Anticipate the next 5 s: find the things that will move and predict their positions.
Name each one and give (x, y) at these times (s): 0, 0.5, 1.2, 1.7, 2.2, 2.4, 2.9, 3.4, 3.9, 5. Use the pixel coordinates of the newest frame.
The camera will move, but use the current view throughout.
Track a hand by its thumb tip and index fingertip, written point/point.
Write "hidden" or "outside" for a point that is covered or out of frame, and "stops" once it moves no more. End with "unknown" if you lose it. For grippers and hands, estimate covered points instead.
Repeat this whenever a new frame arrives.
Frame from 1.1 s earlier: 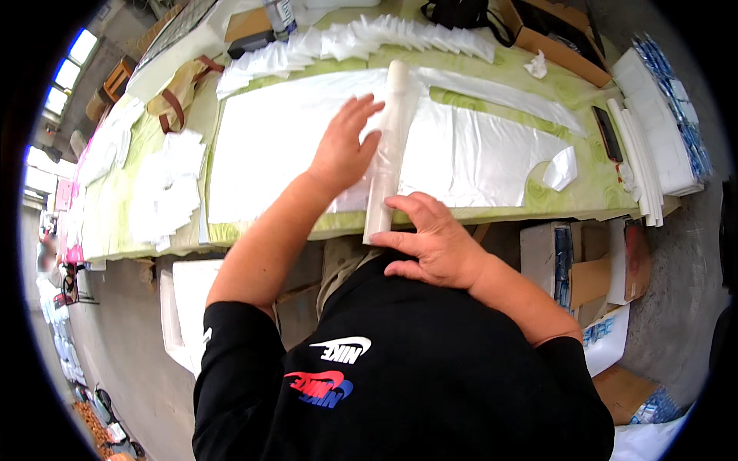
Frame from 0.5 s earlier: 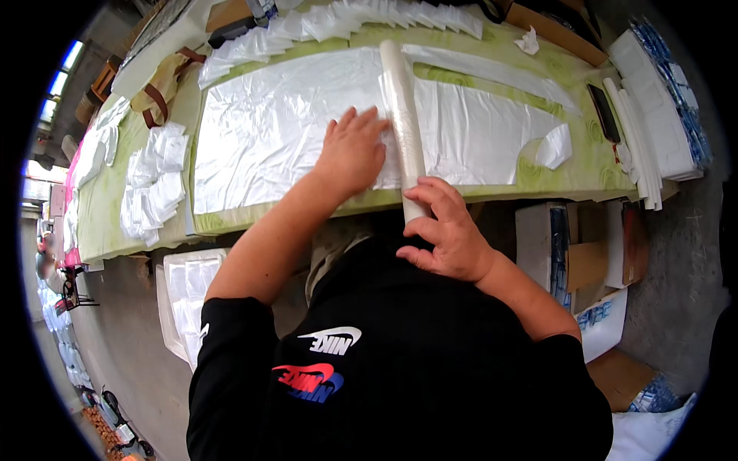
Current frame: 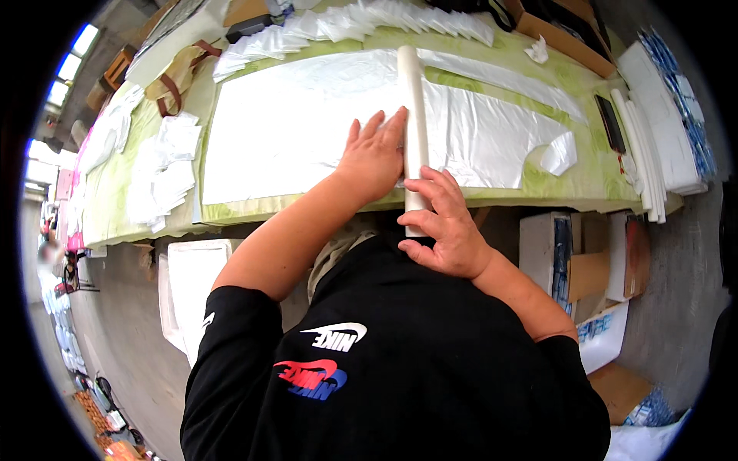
roll of white plastic sheeting: (415, 141) (405, 140) (376, 137) (372, 139) (362, 141) (357, 138) (320, 139) (301, 144) (245, 148) (324, 112)
left hand: (398, 150)/(398, 110) (410, 139)/(415, 126) (383, 157)/(391, 124) (379, 158)/(385, 123) (354, 145)/(353, 118) (362, 147)/(372, 126) (314, 160)/(324, 140) (303, 168)/(309, 147) (237, 161)/(229, 134) (318, 97)/(308, 75)
right hand: (404, 244)/(408, 223) (402, 222)/(407, 202) (479, 72)/(497, 58) (482, 102)/(496, 74) (383, 147)/(375, 106) (350, 184)/(340, 165) (318, 196)/(307, 190) (355, 226)/(347, 221) (363, 225)/(356, 218) (337, 220)/(334, 178)

